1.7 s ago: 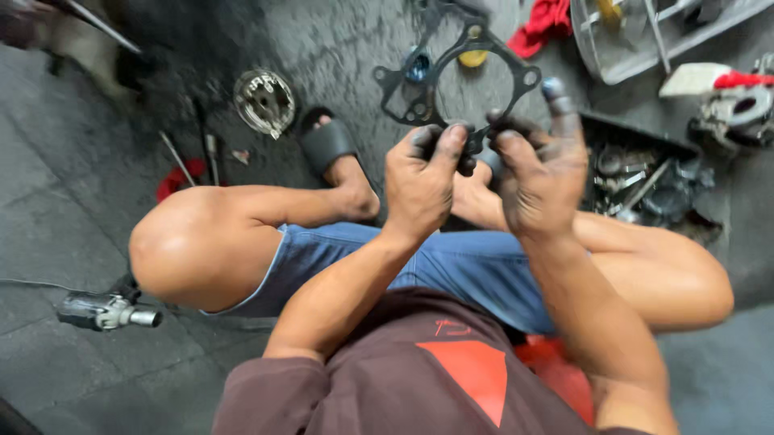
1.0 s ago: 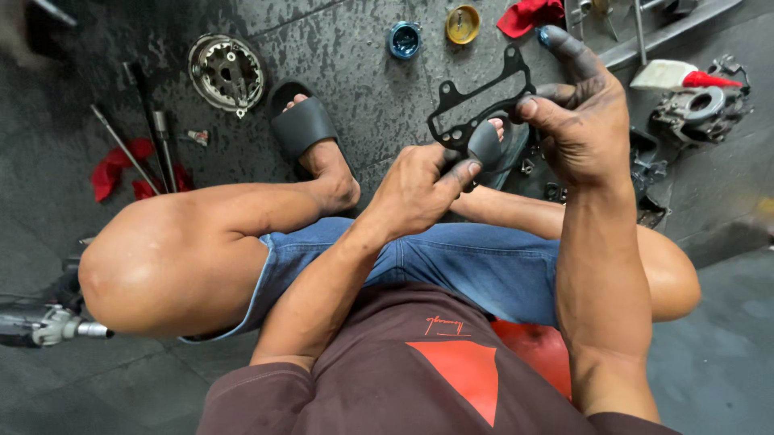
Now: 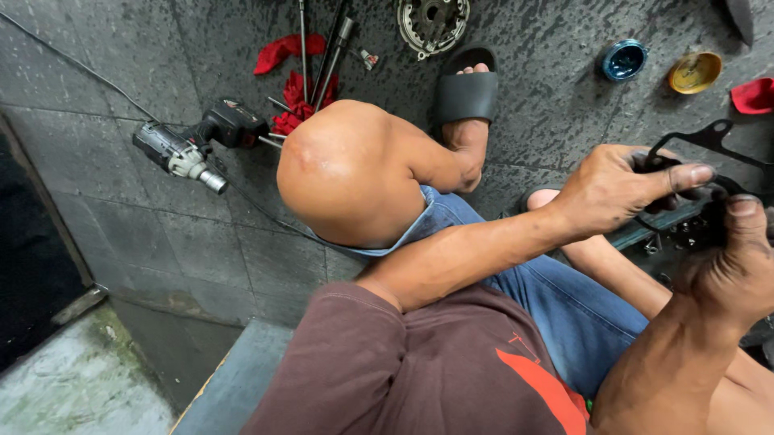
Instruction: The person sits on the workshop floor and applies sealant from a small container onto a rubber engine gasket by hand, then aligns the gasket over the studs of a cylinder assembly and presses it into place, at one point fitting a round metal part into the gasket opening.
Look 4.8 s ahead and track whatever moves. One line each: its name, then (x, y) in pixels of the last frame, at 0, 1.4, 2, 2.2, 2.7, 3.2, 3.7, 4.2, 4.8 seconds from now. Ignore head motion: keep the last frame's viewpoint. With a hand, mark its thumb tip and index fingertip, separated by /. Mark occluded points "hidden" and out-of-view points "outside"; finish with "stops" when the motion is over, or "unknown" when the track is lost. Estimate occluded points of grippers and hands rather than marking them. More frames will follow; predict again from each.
black engine gasket: (701, 181) (676, 229) (675, 248) (665, 250) (627, 208) (670, 189) (685, 188) (709, 189) (706, 212)
left hand: (701, 174)/(695, 190) (681, 186)/(665, 202) (692, 196)/(676, 185) (675, 230)/(655, 220) (597, 169)/(577, 166) (607, 145)/(603, 157) (656, 166)/(654, 175) (671, 160)/(674, 171) (703, 184)/(694, 192)
right hand: (738, 201)/(732, 196) (726, 238)/outside (708, 249)/outside (654, 249)/(744, 209) (670, 226)/(773, 198) (722, 225)/outside (772, 262)/(767, 246) (763, 255)/(772, 232) (748, 231)/(754, 224)

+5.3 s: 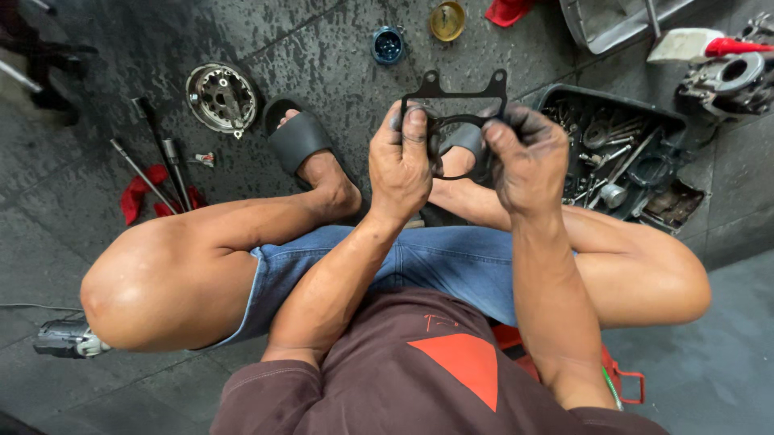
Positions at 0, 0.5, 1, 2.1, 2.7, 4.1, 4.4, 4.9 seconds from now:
black engine gasket: (453, 123) (453, 122) (466, 152) (473, 171) (464, 148) (494, 156) (481, 127) (484, 140)
left hand: (419, 111)/(431, 116) (414, 109)/(427, 119) (450, 125)/(451, 130) (463, 155)/(467, 152) (451, 129)/(459, 129) (480, 155)/(472, 154) (428, 110)/(454, 118) (456, 124)/(460, 136)
right hand: (492, 125)/(493, 118) (483, 138)/(486, 132) (504, 141)/(508, 134) (516, 186)/(515, 174) (561, 114)/(547, 112) (498, 176)/(497, 163) (500, 144)/(503, 131) (496, 150)/(496, 139)

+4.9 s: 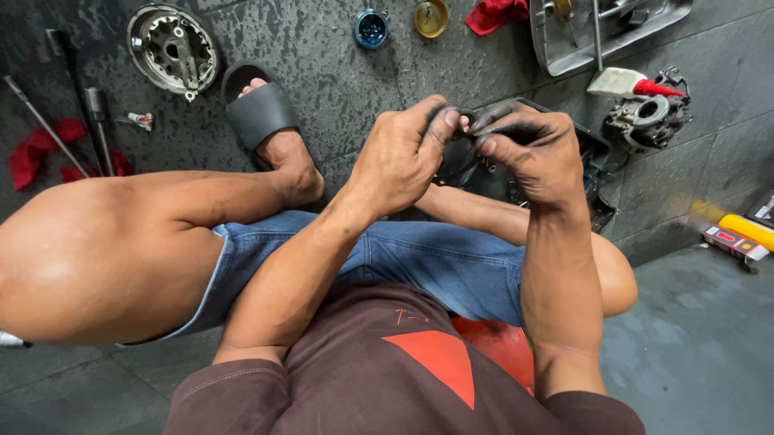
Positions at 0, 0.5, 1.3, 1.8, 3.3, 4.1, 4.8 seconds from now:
black engine gasket: (474, 133) (471, 140) (471, 111) (466, 121) (335, 16) (390, 51) (427, 73)
left hand: (455, 111)/(452, 126) (431, 95)/(428, 112) (398, 71)/(442, 84) (419, 85)/(440, 115) (271, 47)/(322, 45) (321, 40)/(371, 52) (360, 48)/(402, 74)
right hand: (483, 145)/(483, 135) (522, 121)/(514, 114) (493, 110)/(481, 111) (515, 93)/(513, 86) (362, 37)/(370, 16) (418, 100)/outside (449, 92)/(459, 75)

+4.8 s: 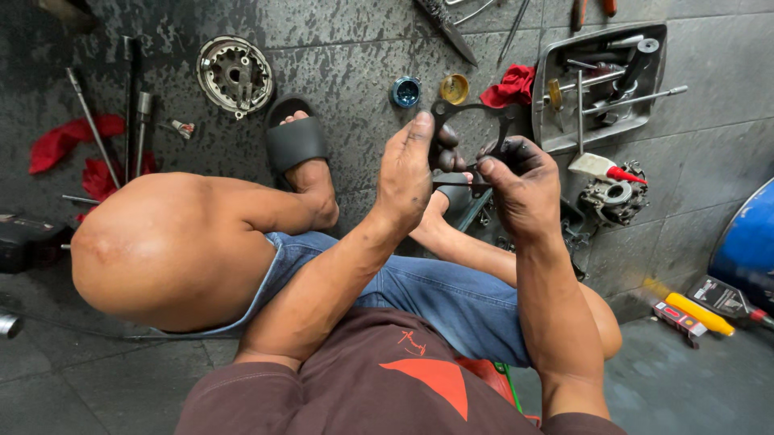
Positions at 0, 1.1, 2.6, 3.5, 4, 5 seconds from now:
black engine gasket: (469, 145) (467, 208) (456, 133) (462, 136) (462, 135) (481, 170)
left hand: (421, 117)/(448, 142) (476, 176)/(456, 178) (386, 103)/(441, 116) (404, 94)/(440, 109) (404, 91)/(448, 112) (428, 128)/(465, 152)
right hand: (483, 162)/(492, 150) (486, 208)/(490, 195) (481, 176)/(479, 166) (491, 153)/(487, 150) (476, 181)/(472, 176) (511, 159)/(509, 155)

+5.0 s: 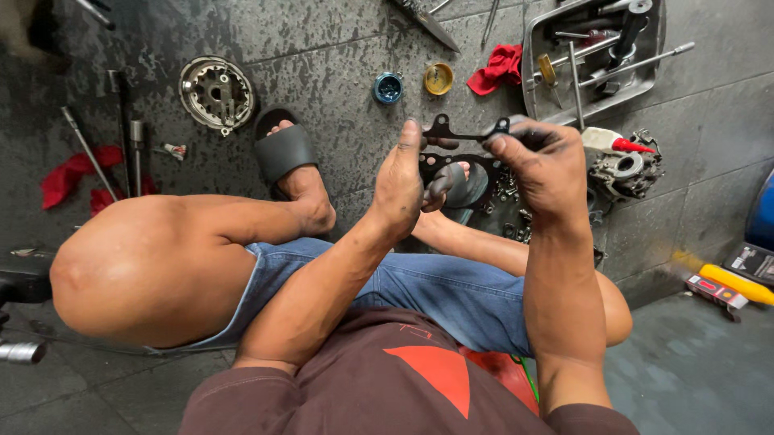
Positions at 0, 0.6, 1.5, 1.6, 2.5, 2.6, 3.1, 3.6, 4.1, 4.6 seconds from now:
black engine gasket: (464, 157) (466, 165) (461, 134) (467, 155) (449, 168) (447, 164) (455, 159) (441, 141) (436, 162) (419, 162)
left hand: (405, 121)/(448, 141) (408, 125)/(450, 148) (375, 121)/(400, 105) (410, 138)/(393, 88) (448, 143)/(443, 115) (444, 138)/(437, 111) (441, 132)/(430, 112) (419, 113)/(414, 100) (461, 163)/(419, 97) (404, 193)/(425, 89)
right hand: (493, 143)/(491, 139) (563, 105)/(551, 105) (501, 165)/(498, 162) (512, 172)/(512, 168) (514, 185)/(511, 180) (532, 175)/(522, 169) (463, 179)/(463, 176) (494, 182)/(486, 176) (453, 187)/(466, 180) (469, 228)/(430, 213)

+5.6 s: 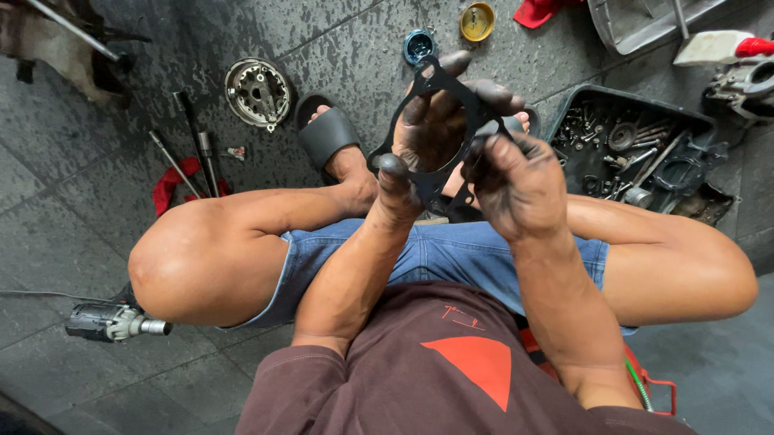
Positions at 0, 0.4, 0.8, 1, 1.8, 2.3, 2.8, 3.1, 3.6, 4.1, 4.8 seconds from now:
black engine gasket: (438, 139) (456, 137) (482, 86) (467, 89) (470, 79) (483, 96) (490, 128) (499, 141) (473, 85) (466, 85) (493, 81)
left hand: (375, 161)/(459, 66) (379, 118)/(484, 88) (364, 97)/(436, 61) (368, 91)/(425, 61) (367, 100)/(421, 59) (380, 77)/(440, 57) (416, 75)/(466, 73) (424, 80)/(477, 84) (389, 75)/(446, 57) (361, 90)/(433, 49) (415, 58)/(455, 42)
right hand: (496, 147)/(485, 144) (514, 146)/(500, 136) (524, 127)/(511, 127) (534, 122)/(516, 113) (455, 121)/(454, 91) (521, 98)/(517, 87) (532, 108)/(528, 92) (510, 55)/(503, 47) outside (548, 55)/(542, 48) (502, 110)/(505, 103)

